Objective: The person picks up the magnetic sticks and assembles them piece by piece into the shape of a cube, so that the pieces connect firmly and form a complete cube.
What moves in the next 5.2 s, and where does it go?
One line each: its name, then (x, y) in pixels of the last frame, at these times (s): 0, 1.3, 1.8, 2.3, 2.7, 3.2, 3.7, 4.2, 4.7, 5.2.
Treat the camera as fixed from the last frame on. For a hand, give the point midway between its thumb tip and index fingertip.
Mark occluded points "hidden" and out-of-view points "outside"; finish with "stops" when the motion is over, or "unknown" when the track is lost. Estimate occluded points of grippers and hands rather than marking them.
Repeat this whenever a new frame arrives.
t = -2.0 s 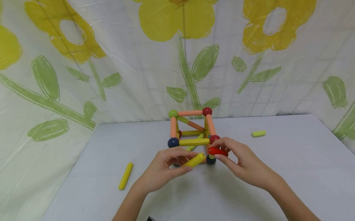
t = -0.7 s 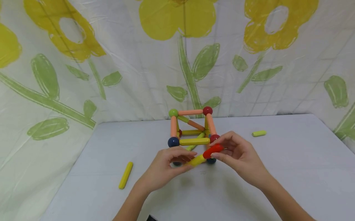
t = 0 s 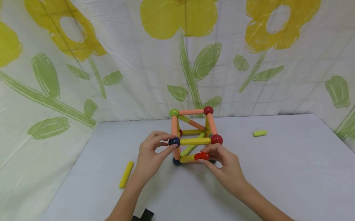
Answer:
short red magnetic stick: (202, 157) (206, 152) (206, 149) stops
left hand: (175, 143) (174, 142) (174, 142) (174, 142) (174, 142) (174, 142) (148, 149) (123, 162) (124, 171) (125, 171)
right hand: (200, 157) (208, 153) (211, 150) (211, 149) (212, 147) (215, 146) (230, 147) (253, 138) (255, 135) (255, 136)

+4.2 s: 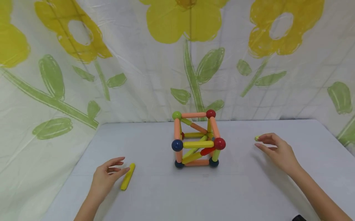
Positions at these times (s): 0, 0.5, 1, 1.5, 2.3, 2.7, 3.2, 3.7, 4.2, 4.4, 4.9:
long yellow magnetic stick: (128, 177) (128, 177) (128, 176) (137, 160) (175, 131) (193, 130) (193, 132) (187, 127) (187, 139) stops
short light green magnetic stick: (261, 138) (262, 138) (261, 140) (255, 133) (235, 118) (228, 121) (222, 129) (216, 135) stops
left hand: (125, 163) (126, 172) (127, 173) (135, 157) (171, 131) (185, 131) (186, 134) (177, 124) (193, 140) (195, 143) (196, 142)
right hand: (255, 142) (257, 138) (257, 139) (250, 132) (229, 120) (221, 124) (217, 134) (211, 140) stops

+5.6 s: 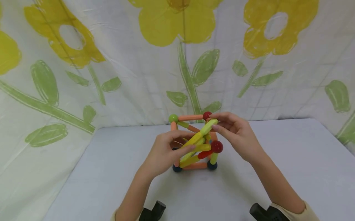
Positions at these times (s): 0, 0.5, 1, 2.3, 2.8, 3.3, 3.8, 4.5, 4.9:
long yellow magnetic stick: (192, 141) (189, 134) (188, 131) (187, 131) (188, 131) (188, 132) stops
short light green magnetic stick: (209, 126) (203, 116) (201, 114) (200, 113) (201, 114) (201, 117) (201, 118) stops
left hand: (193, 142) (192, 133) (190, 129) (190, 127) (190, 129) (189, 131) (190, 132) stops
right hand: (209, 123) (206, 114) (205, 112) (204, 112) (205, 112) (206, 114) (206, 115) (206, 118) (207, 118)

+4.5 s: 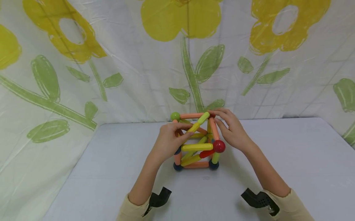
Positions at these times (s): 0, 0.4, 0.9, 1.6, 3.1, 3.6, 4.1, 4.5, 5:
long yellow magnetic stick: (190, 132) (190, 132) (190, 131) (191, 129) (194, 131) (195, 131) (197, 123) (192, 118) (189, 120)
short light green magnetic stick: (204, 118) (204, 118) (205, 116) (206, 113) (212, 113) (214, 113) (219, 117) (212, 123) (208, 124)
left hand: (192, 132) (191, 133) (190, 134) (190, 131) (185, 142) (185, 141) (180, 129) (175, 124) (177, 123)
right hand: (209, 116) (210, 116) (210, 114) (211, 112) (204, 114) (204, 119) (207, 120) (202, 123) (198, 125)

